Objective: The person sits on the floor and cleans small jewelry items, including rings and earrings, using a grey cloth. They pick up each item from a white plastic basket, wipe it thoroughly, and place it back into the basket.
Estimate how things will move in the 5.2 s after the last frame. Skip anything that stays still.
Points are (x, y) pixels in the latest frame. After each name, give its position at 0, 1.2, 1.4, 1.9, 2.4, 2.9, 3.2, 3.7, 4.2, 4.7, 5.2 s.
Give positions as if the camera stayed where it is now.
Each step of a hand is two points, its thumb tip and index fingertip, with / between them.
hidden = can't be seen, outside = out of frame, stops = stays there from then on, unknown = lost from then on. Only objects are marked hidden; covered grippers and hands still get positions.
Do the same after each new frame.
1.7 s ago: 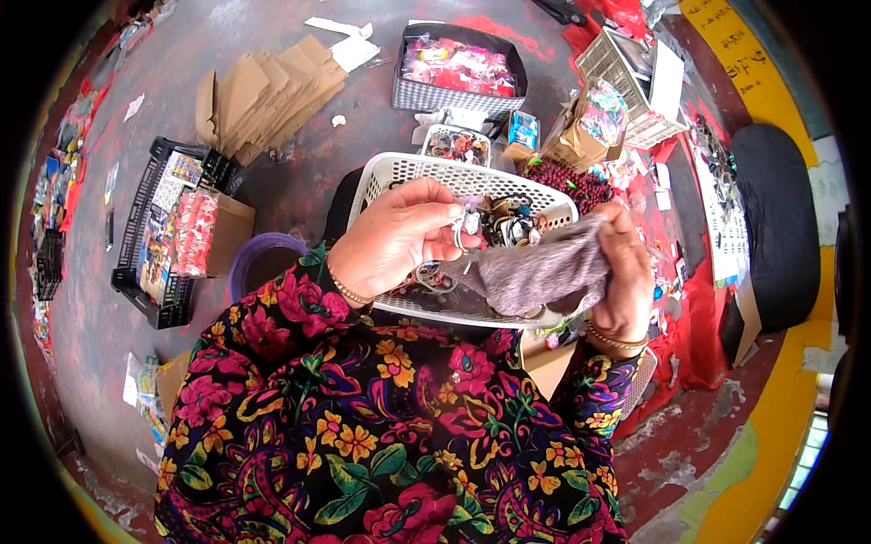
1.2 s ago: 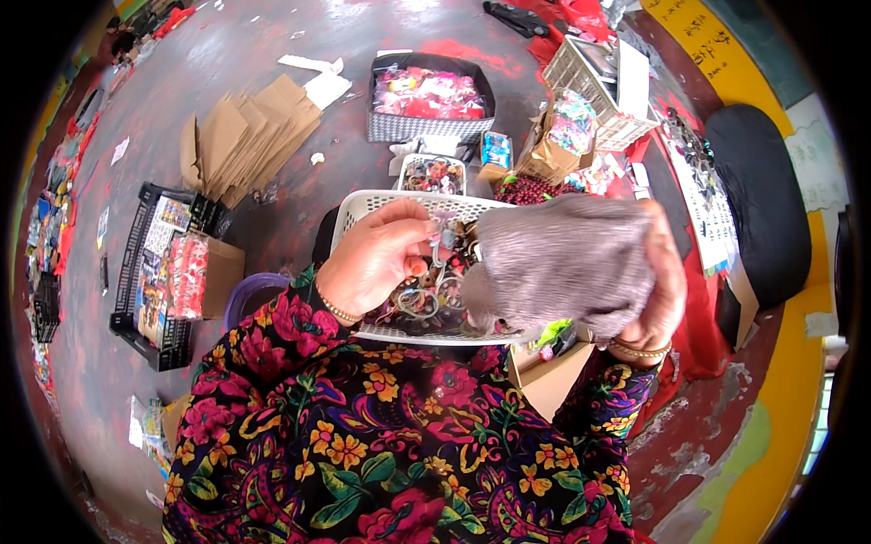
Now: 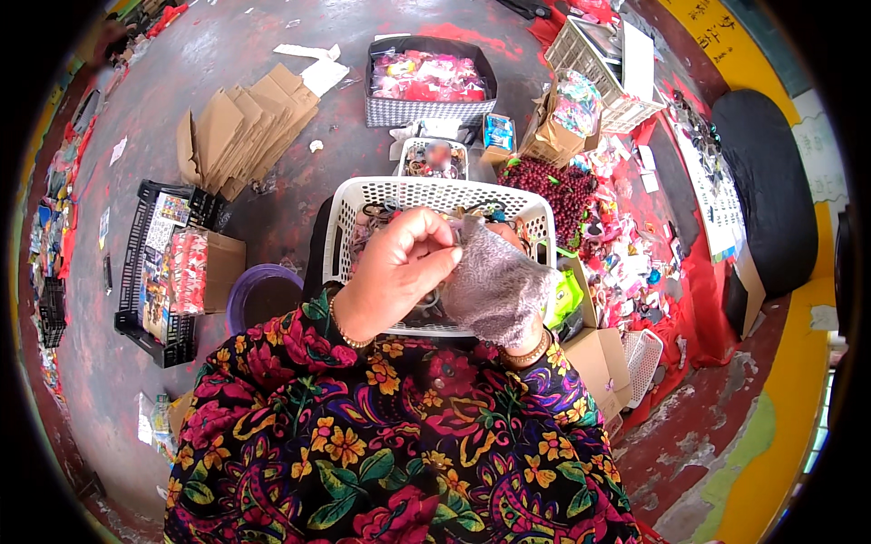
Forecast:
grey cloth: (498, 283) (512, 284) (517, 271) (498, 283) (490, 287) (504, 299) (499, 301) (494, 301) (476, 301) (486, 308) (476, 307)
white hair tie with beads: (456, 242) (487, 253) (475, 241) (462, 257) (459, 256) (468, 272) (464, 274) (461, 273) (453, 270) (452, 270) (482, 259)
left hand: (454, 256)/(450, 249) (473, 262)/(476, 243) (462, 249)/(460, 233) (451, 281)/(459, 258) (448, 274)/(451, 252) (457, 288)/(461, 269) (450, 288)/(459, 272) (445, 285)/(452, 269) (444, 284)/(454, 261) (443, 290)/(455, 250) (446, 290)/(471, 257)
right hand: (450, 272)/(459, 237) (476, 262)/(489, 245) (484, 260)/(487, 244) (461, 269)/(465, 248) (435, 280)/(452, 260) (494, 268)/(481, 258) (470, 280)/(468, 261) (463, 285)/(468, 261) (461, 278)/(461, 260) (474, 278)/(468, 261) (501, 255)/(479, 260)

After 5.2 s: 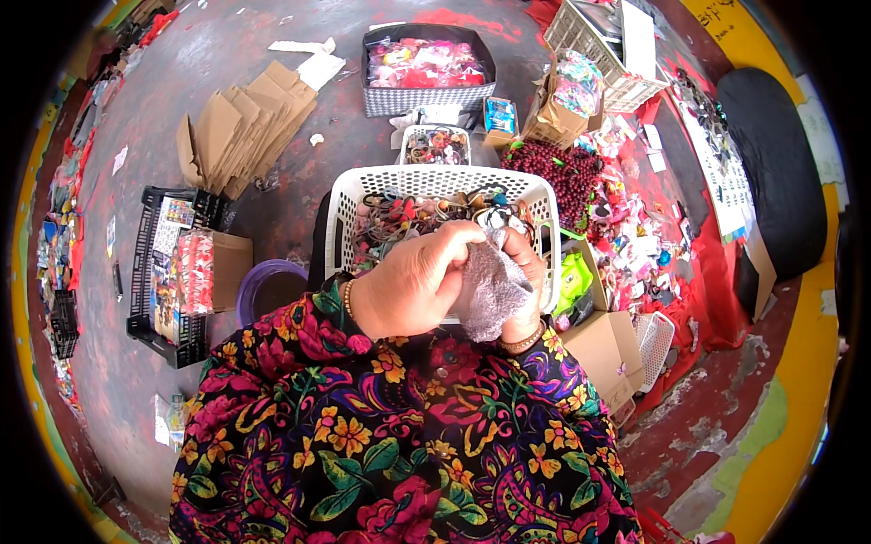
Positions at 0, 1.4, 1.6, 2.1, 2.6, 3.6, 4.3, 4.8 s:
grey cloth: (489, 288) (502, 280) (517, 263) (490, 286) (500, 295) (491, 309) (488, 308) (520, 264)
white hair tie with beads: (493, 239) (459, 279) (465, 270) (454, 234) (457, 253) (447, 272) (456, 271) (424, 252)
left hand: (458, 272)/(480, 237) (457, 254)/(473, 253) (454, 254)/(466, 246) (445, 245)/(444, 226) (452, 270)/(458, 243) (437, 277)/(441, 262) (444, 280)/(449, 268) (405, 232)/(411, 237)
right hand: (512, 235)/(490, 240) (503, 238)/(489, 240) (492, 248)/(487, 235) (484, 245)/(461, 235) (481, 260)/(473, 266) (478, 280)/(468, 283) (481, 271)/(472, 276) (580, 239)/(558, 226)

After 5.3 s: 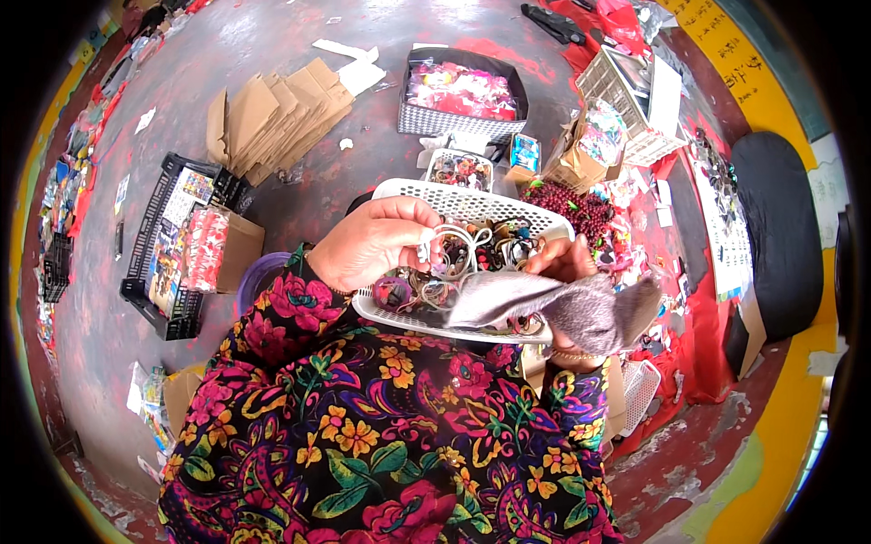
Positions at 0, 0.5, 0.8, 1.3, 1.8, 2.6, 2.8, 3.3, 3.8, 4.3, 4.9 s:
grey cloth: (561, 306) (528, 285) (523, 266) (515, 295) (524, 301) (520, 307) (524, 307) (539, 303) (533, 301) (528, 287) (533, 304)
white hair tie with beads: (450, 252) (444, 243) (441, 259) (439, 276) (444, 283) (448, 286) (449, 298) (455, 293) (460, 291) (448, 242) (470, 263)
left hand: (429, 233)/(439, 232) (424, 239)/(433, 240) (422, 246)/(428, 243) (434, 260)/(437, 246) (437, 269)/(441, 248) (444, 284)/(447, 264) (440, 288)/(444, 266) (440, 279)/(445, 264) (446, 274)/(442, 280) (426, 228)/(433, 232) (452, 261)/(460, 259)
right hand: (584, 246)/(543, 262) (547, 250)/(506, 254) (539, 254)/(504, 217) (446, 269)/(439, 239) (464, 274)/(459, 266) (466, 284)/(471, 277) (469, 291)/(471, 283) (487, 287)/(483, 285) (486, 278)/(480, 280) (520, 244)/(499, 237) (491, 259)/(488, 247)

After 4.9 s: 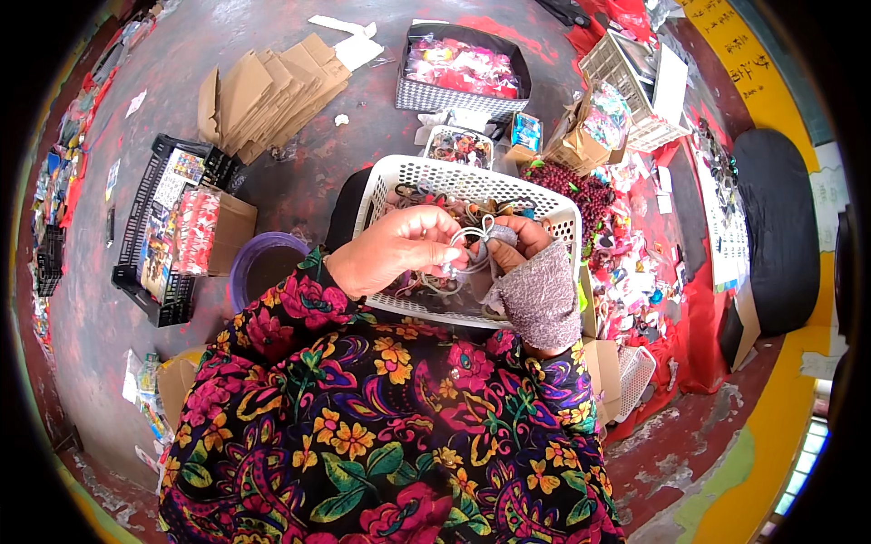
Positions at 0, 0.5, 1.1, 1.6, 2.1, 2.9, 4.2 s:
grey cloth: (536, 291) (542, 290) (539, 286) (540, 287) (536, 279) (560, 247) (534, 275)
white hair tie with beads: (471, 248) (470, 259) (462, 235) (474, 260) (466, 240) (464, 219) (471, 245)
left hand: (452, 245)/(460, 243) (471, 251)/(465, 267) (436, 200)/(446, 209) (467, 244)/(472, 268) (433, 193)/(459, 223) (442, 209)/(471, 198) (467, 227)/(467, 223)
right hand: (493, 243)/(489, 230) (476, 257)/(476, 245) (484, 249)/(485, 239) (486, 247)/(489, 238) (503, 228)/(495, 220) (524, 184)/(516, 180) (503, 233)/(492, 219)

